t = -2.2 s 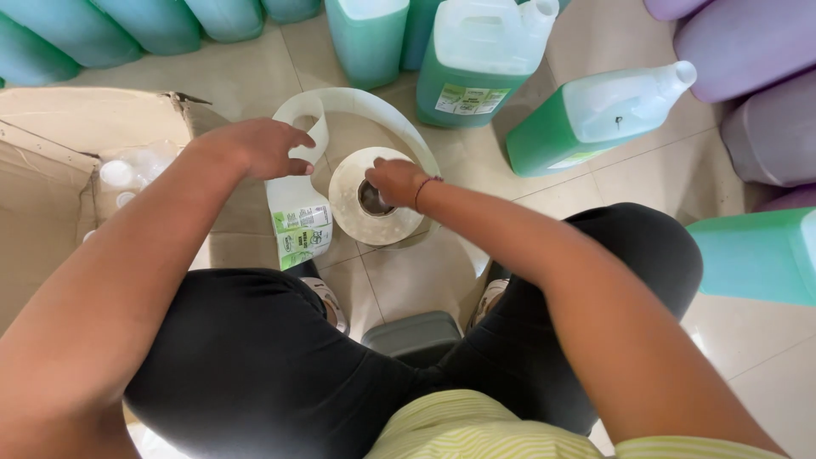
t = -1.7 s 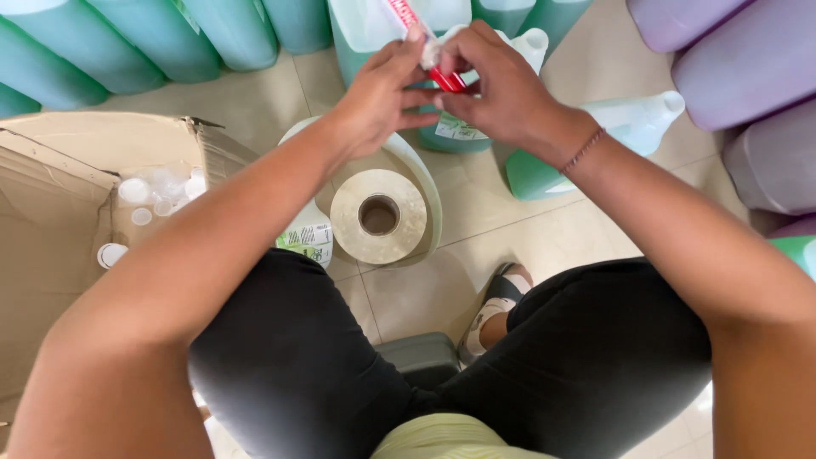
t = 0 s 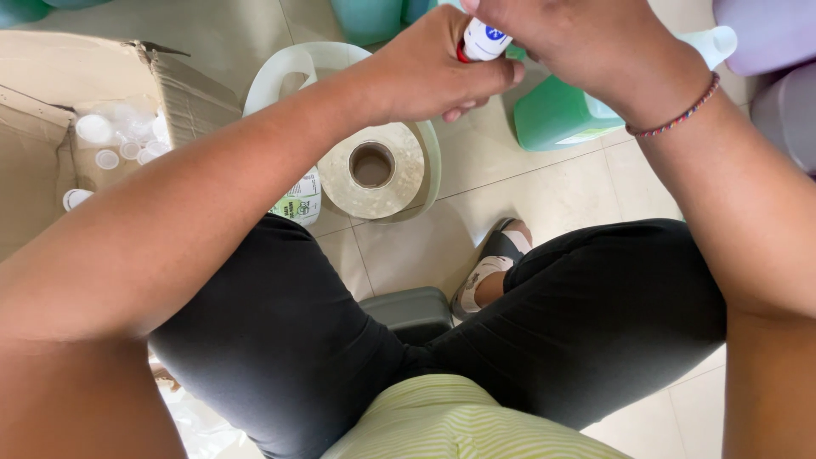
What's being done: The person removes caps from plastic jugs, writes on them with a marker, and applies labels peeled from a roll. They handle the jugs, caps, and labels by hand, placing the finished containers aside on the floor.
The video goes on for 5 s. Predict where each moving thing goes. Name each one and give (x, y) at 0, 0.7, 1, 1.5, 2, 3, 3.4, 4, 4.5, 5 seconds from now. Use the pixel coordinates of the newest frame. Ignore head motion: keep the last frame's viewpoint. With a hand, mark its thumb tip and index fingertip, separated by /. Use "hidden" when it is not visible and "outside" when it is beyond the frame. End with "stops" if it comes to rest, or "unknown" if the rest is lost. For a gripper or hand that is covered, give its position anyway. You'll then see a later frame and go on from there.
white marker with red lettering: (485, 36) outside outside outside outside outside outside outside outside outside
red marker cap: (463, 52) (422, 114) (414, 135) (422, 135) (427, 137) (424, 133) (428, 131) stops
left hand: (512, 78)/(492, 84) (447, 147)/(410, 140) (426, 174)/(396, 158) (435, 175)/(392, 157) (438, 175)/(405, 156) stops
right hand: outside/(487, 19) outside outside outside (507, 3)/outside (503, 8)/(503, 1) (520, 3)/outside outside outside outside

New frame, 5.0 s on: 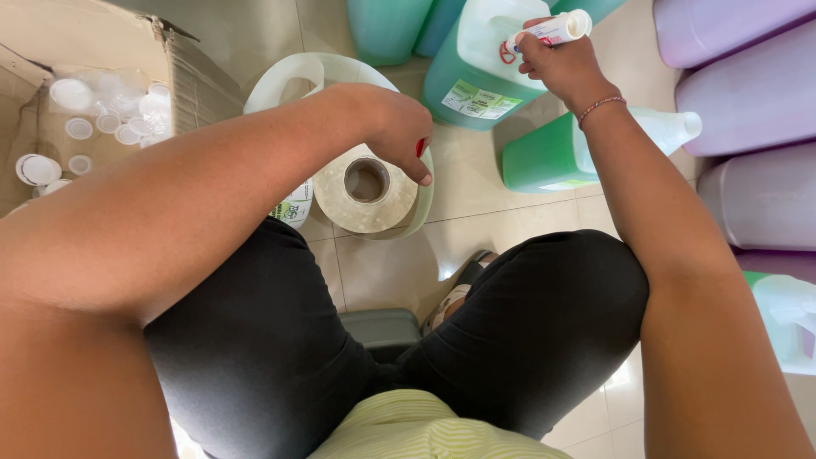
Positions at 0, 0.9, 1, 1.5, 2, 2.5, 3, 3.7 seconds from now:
white marker with red lettering: (552, 32) (647, 27) (705, 53) (656, 171) (639, 177) (633, 177) stops
red marker cap: (421, 147) (411, 156) (407, 160) (402, 160) (388, 160) stops
left hand: (424, 186)/(391, 162) (414, 192)/(386, 169) (412, 194)/(385, 170) (409, 193)/(380, 171) (397, 192)/(373, 169) stops
right hand: (519, 39)/(523, 33) (634, 7)/(628, 10) (656, 31)/(660, 28) (640, 152)/(639, 149) (624, 158)/(626, 152) (619, 160)/(622, 152) (611, 160)/(615, 152) (613, 166)/(617, 159)

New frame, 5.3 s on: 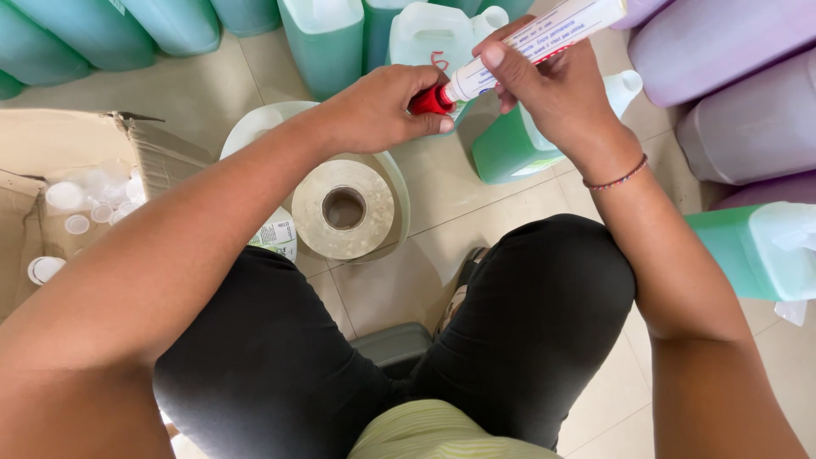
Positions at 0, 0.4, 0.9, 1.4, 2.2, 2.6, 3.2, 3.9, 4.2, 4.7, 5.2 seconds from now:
white marker with red lettering: (535, 42) (503, 48) (477, 17) (367, 42) (351, 87) (383, 80) (748, 177) (693, 195) (651, 145) (648, 151) (668, 156)
red marker cap: (430, 101) (412, 95) (353, 87) (298, 80) (289, 91) (323, 79) hidden hidden hidden hidden (606, 157)
unlabeled jug of green liquid: (729, 193) (729, 193) (729, 193) (704, 204) (692, 212) (671, 214) (697, 225) (659, 215) (625, 195) (613, 190) (594, 186)
left hand: (450, 128)/(437, 109) (439, 111)/(429, 88) (434, 91)/(425, 89) (342, 87)/(319, 87) (330, 107)/(304, 96) (357, 100)/(327, 89) (727, 199)/(695, 198) (668, 215)/(646, 220) (626, 170)/(598, 172) (619, 169)/(596, 168) (638, 170)/(614, 162)
right hand: (489, 51)/(483, 57) (457, 58)/(446, 59) (458, 59)/(415, 72) (752, 160)/(767, 150) (738, 204)/(766, 219) (723, 201)/(726, 226) (732, 213)/(725, 218) (686, 206)/(682, 202) (636, 172)/(639, 167) (635, 210)/(661, 216) (616, 187)/(623, 201)

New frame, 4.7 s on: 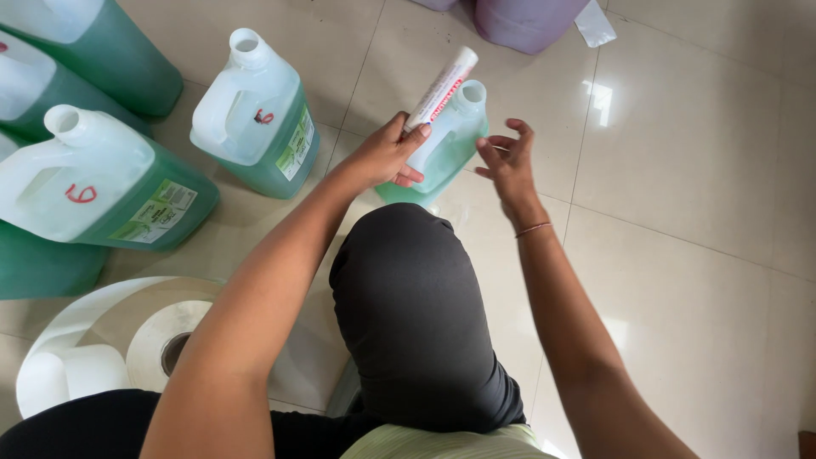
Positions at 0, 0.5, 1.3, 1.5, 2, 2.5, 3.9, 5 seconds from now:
white marker with red lettering: (441, 89) (451, 88) (350, 73) (347, 78) (375, 100) (385, 142) (378, 161) (383, 141)
red marker cap: hidden (407, 129) (330, 119) (312, 117) (309, 140) (293, 154) hidden hidden
unlabeled jug of green liquid: (440, 147) (426, 153) (347, 156) (347, 156) (311, 174) (319, 145) (324, 139) (325, 137)
left hand: (428, 127)/(420, 131) (436, 124)/(422, 123) (337, 109)/(315, 97) (333, 116)/(312, 102) (344, 144)/(315, 131) (294, 155)/(294, 126) (295, 140)/(304, 131) (295, 139)/(305, 130)
right hand: (480, 138)/(511, 119) (448, 135)/(476, 128) (363, 147)/(405, 143) (385, 154)/(414, 149) (357, 88)/(347, 103) (361, 139)/(363, 123) (347, 164)/(356, 146) (349, 143)/(360, 126)

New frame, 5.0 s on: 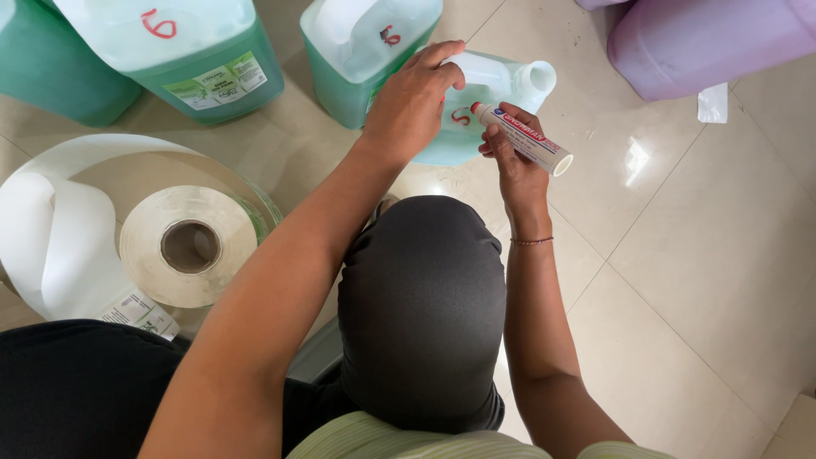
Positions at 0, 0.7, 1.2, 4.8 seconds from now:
white marker with red lettering: (523, 138) (535, 135) (499, 52) hidden
unlabeled jug of green liquid: (476, 107) (476, 106) (453, 131) (453, 131)
left hand: (435, 91)/(451, 88) (432, 91)/(449, 87) (368, 103)/(349, 36) outside
right hand: (492, 125)/(502, 109) (506, 122)/(511, 105) (468, 37)/(440, 20) (168, 156)/(182, 152)

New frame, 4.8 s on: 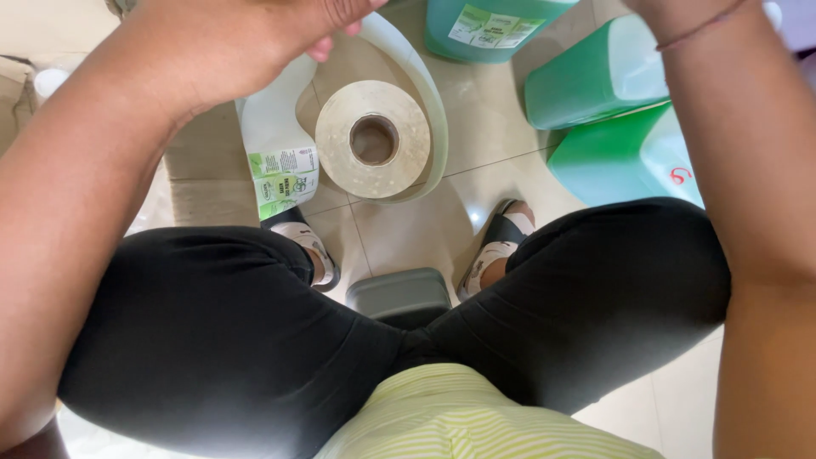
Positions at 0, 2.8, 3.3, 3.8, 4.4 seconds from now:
white marker with red lettering: hidden hidden outside (280, 34) (145, 76)
right hand: (495, 12)/(491, 18) (547, 8)/(532, 8) (621, 10)/(609, 6) (516, 65)/(500, 62) (481, 86)/(473, 85)

